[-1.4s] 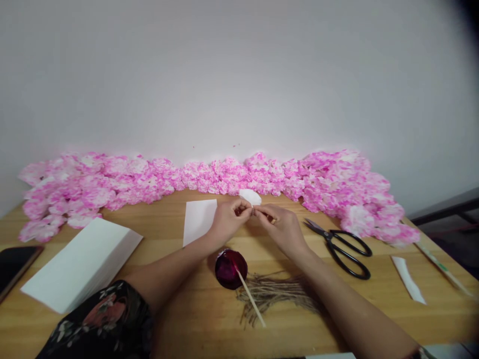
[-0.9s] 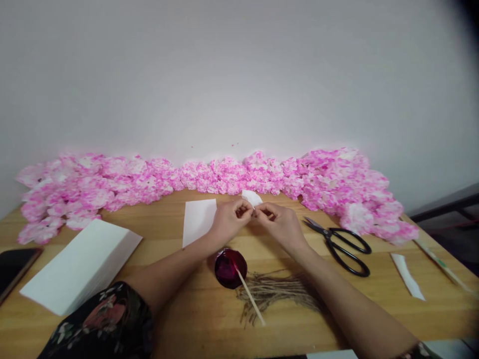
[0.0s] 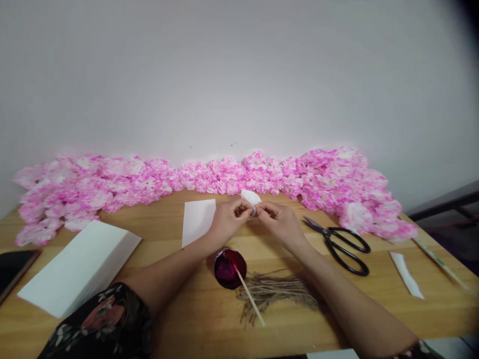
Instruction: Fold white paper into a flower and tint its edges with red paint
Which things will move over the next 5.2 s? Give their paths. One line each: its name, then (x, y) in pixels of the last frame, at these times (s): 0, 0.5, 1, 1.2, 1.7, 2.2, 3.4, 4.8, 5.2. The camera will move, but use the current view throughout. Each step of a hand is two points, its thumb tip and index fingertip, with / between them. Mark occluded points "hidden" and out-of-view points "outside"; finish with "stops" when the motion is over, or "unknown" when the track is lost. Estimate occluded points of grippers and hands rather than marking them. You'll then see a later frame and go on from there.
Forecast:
left hand: (250, 211)/(252, 214) (250, 211)/(252, 214) (248, 211)/(251, 213) (249, 211)/(251, 214) (249, 212)/(251, 215) (239, 198)/(239, 201) (246, 205)/(244, 206) stops
right hand: (257, 210)/(251, 214) (257, 210)/(251, 214) (255, 211)/(249, 214) (256, 211)/(249, 213) (257, 211)/(252, 215) (261, 204)/(257, 210) (258, 208)/(257, 205) (284, 211)/(285, 226) (262, 203)/(262, 201)

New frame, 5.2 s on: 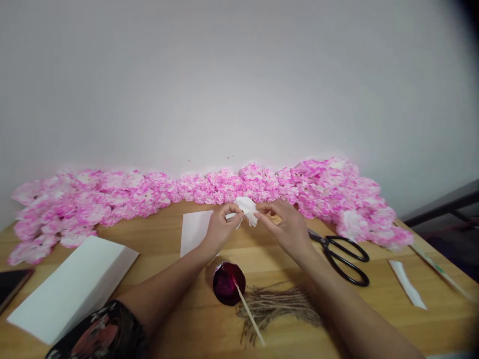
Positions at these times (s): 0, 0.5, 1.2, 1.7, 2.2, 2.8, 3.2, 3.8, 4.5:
left hand: (244, 214)/(241, 216) (244, 214)/(240, 212) (246, 218)/(249, 221) (244, 219)/(246, 224) (245, 219)/(246, 224) (245, 219)/(246, 222) (245, 218)/(246, 221) (252, 224)/(248, 231) (250, 217)/(245, 225)
right hand: (259, 213)/(258, 212) (256, 216)/(257, 222) (253, 219)/(246, 219) (252, 221)/(244, 219) (253, 220)/(247, 221) (258, 214)/(254, 209) (254, 214)/(249, 208) (257, 214)/(252, 209) (258, 213)/(256, 219)

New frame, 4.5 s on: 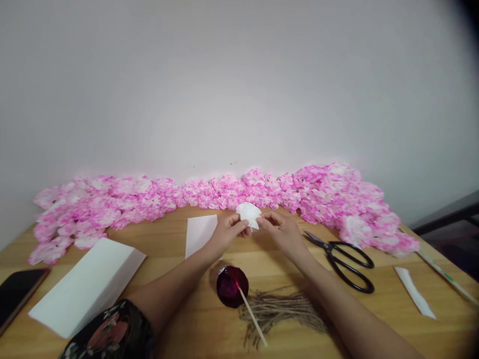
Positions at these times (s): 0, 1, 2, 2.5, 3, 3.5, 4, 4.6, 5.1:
white tissue paper flower: (249, 214) (252, 218) (254, 221) (253, 220) (252, 221) (253, 224) (253, 224) (251, 221) (256, 222)
left hand: (252, 221)/(248, 229) (253, 227)/(253, 230) (252, 222)/(250, 232) (251, 225)/(246, 239) (251, 221)/(249, 232) (254, 229)/(252, 239) (253, 222)/(251, 231) (251, 218)/(248, 224) (254, 225)/(250, 230)

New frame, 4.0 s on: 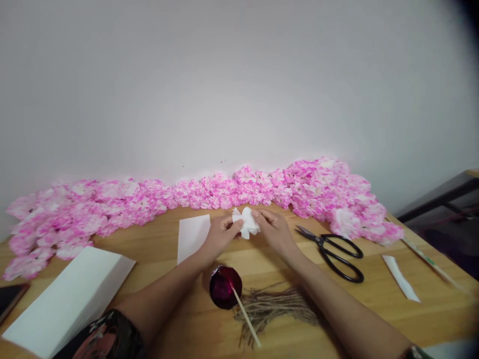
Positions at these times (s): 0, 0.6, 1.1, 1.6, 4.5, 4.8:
white tissue paper flower: (245, 221) (244, 219) (248, 219) (244, 222) (222, 205) (228, 212)
left hand: (245, 220)/(244, 229) (243, 216)/(240, 222) (246, 223)/(242, 228) (244, 220)/(244, 225) (214, 219)/(226, 217) (221, 227)/(230, 225)
right hand: (253, 212)/(250, 223) (250, 218)/(244, 216) (248, 223)/(246, 221) (246, 221)/(244, 221) unknown

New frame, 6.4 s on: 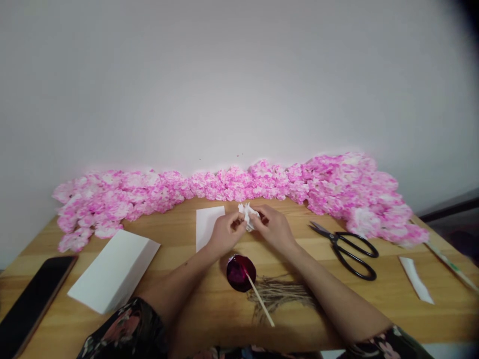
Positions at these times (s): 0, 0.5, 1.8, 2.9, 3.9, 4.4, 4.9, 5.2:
left hand: (246, 222)/(246, 225) (243, 217)/(243, 226) (243, 217)/(240, 210) (248, 220)/(246, 214) (247, 218)/(245, 223) (244, 217)/(242, 221) (240, 212)/(235, 214) (241, 214)/(235, 205)

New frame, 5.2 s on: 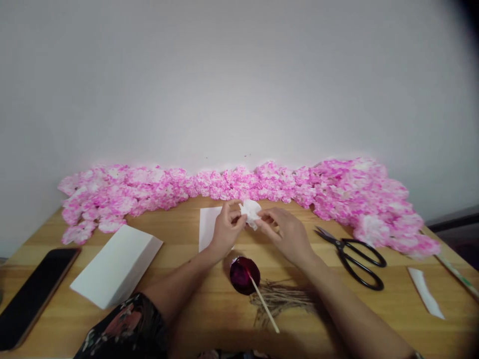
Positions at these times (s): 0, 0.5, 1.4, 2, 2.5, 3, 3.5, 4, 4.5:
left hand: (247, 216)/(240, 207) (252, 223)/(254, 223) (251, 224)/(253, 225) (250, 220)/(254, 223) (251, 221)/(256, 223) (252, 221)/(256, 224) (251, 220)/(255, 223) (252, 223)/(254, 225) (251, 224)/(253, 226)
right hand: (260, 217)/(260, 218) (260, 220)/(259, 224) (259, 224)/(251, 223) unknown

